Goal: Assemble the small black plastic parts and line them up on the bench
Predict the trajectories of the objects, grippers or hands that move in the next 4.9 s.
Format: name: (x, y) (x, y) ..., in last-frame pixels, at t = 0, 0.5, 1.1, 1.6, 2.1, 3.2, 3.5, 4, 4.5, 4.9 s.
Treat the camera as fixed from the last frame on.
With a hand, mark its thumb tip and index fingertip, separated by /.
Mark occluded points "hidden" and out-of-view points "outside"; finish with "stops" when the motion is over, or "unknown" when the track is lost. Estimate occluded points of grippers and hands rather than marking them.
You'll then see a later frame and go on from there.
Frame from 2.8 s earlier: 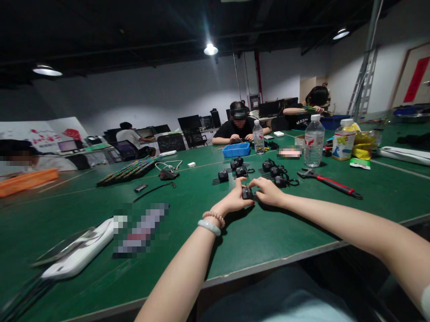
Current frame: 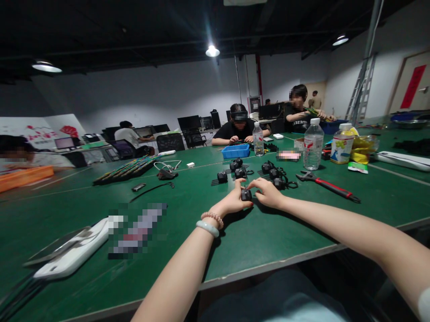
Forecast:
right hand: (260, 193)/(249, 191) (260, 193)/(250, 192) (260, 193)/(249, 192) (260, 193)/(250, 192) (259, 193)/(248, 191) (255, 202)/(249, 193) stops

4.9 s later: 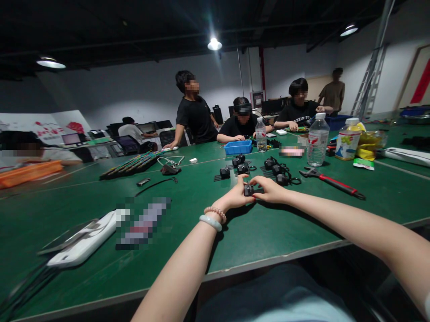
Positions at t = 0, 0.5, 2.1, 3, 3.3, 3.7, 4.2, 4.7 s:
small black plastic part with wire prongs: (249, 190) (248, 190) (248, 190) (248, 190) (249, 190) (248, 191) (247, 188) (242, 184)
adjustable wrench with red and black handle: (331, 182) (331, 182) (331, 182) (325, 176) (326, 175) (327, 172) (329, 169) (307, 161)
left hand: (254, 200)/(249, 177) (254, 200)/(251, 178) (254, 200)/(250, 177) (254, 200)/(250, 177) (254, 200)/(250, 177) (254, 200)/(250, 178) (253, 197)/(246, 174) (247, 185)/(238, 172)
right hand: (255, 196)/(251, 187) (255, 195)/(251, 187) (272, 163)/(271, 160) (304, 164)/(308, 162) unknown

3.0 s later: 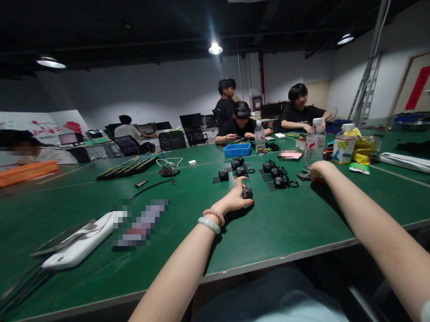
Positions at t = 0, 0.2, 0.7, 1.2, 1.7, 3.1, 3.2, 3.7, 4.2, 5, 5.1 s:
small black plastic part with wire prongs: (247, 192) (247, 193) (247, 193) (245, 190) (241, 186) (244, 189) (244, 190) (243, 189) (240, 186) stops
adjustable wrench with red and black handle: (322, 180) (323, 178) (325, 176) (326, 173) (305, 165) (273, 186) (274, 187) (273, 186) (270, 187) stops
left hand: (253, 202)/(249, 179) (252, 202)/(249, 180) (253, 202)/(249, 180) (252, 199)/(245, 177) (246, 187)/(237, 174) (238, 176)/(247, 174) (237, 176)/(247, 174) (237, 175)/(247, 172) (233, 173)/(243, 171) (232, 175)/(233, 170) (231, 175)/(232, 170)

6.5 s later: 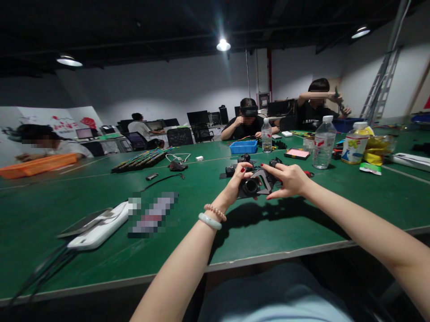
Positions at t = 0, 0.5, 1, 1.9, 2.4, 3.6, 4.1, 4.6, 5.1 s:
adjustable wrench with red and black handle: (278, 179) (277, 183) (277, 183) (276, 184) (275, 184) hidden (333, 183) (333, 184) (333, 187)
left hand: (245, 169)/(252, 168) (244, 171)/(252, 169) (243, 171)/(251, 170) (242, 170)/(248, 169) (241, 170)/(248, 169) (266, 195)/(254, 177) (257, 191)/(254, 178) (251, 192)/(251, 177) (252, 192)/(250, 177)

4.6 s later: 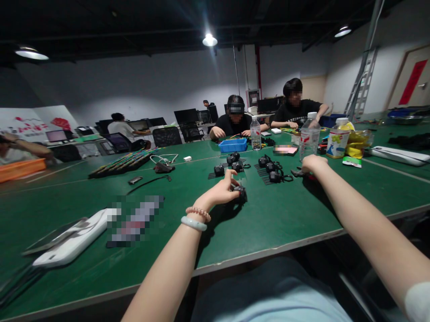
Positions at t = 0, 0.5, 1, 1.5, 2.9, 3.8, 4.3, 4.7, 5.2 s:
right hand: (300, 162)/(303, 162) (246, 196)/(242, 187) (244, 197)/(243, 189) (246, 196)/(244, 191) (242, 193)/(241, 186) (243, 193)/(242, 185) (245, 193)/(243, 185) stops

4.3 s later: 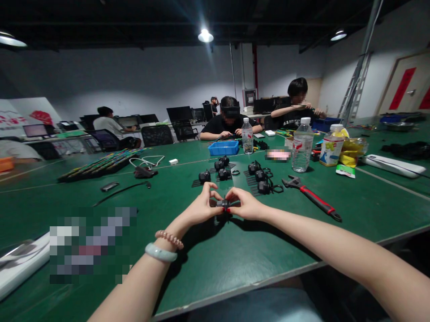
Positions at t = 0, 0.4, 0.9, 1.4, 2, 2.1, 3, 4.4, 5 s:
small black plastic part with wire prongs: (225, 205) (227, 205) (228, 205) (227, 207) (226, 209) (226, 208) (225, 207) (225, 210) (216, 205)
left hand: (225, 209)/(220, 192) (226, 209)/(221, 192) (229, 211)/(222, 192) (229, 213)/(223, 194) (228, 214)/(224, 196) (228, 215)/(223, 196) (226, 214)/(223, 196) (231, 223)/(227, 194) (221, 216)/(220, 191)
right hand: (229, 212)/(227, 202) (231, 212)/(230, 202) (231, 212)/(230, 203) (231, 213)/(229, 204) (231, 216)/(230, 205) (230, 215)/(230, 205) (230, 214)/(229, 204) (231, 226)/(223, 201) (231, 222)/(222, 203)

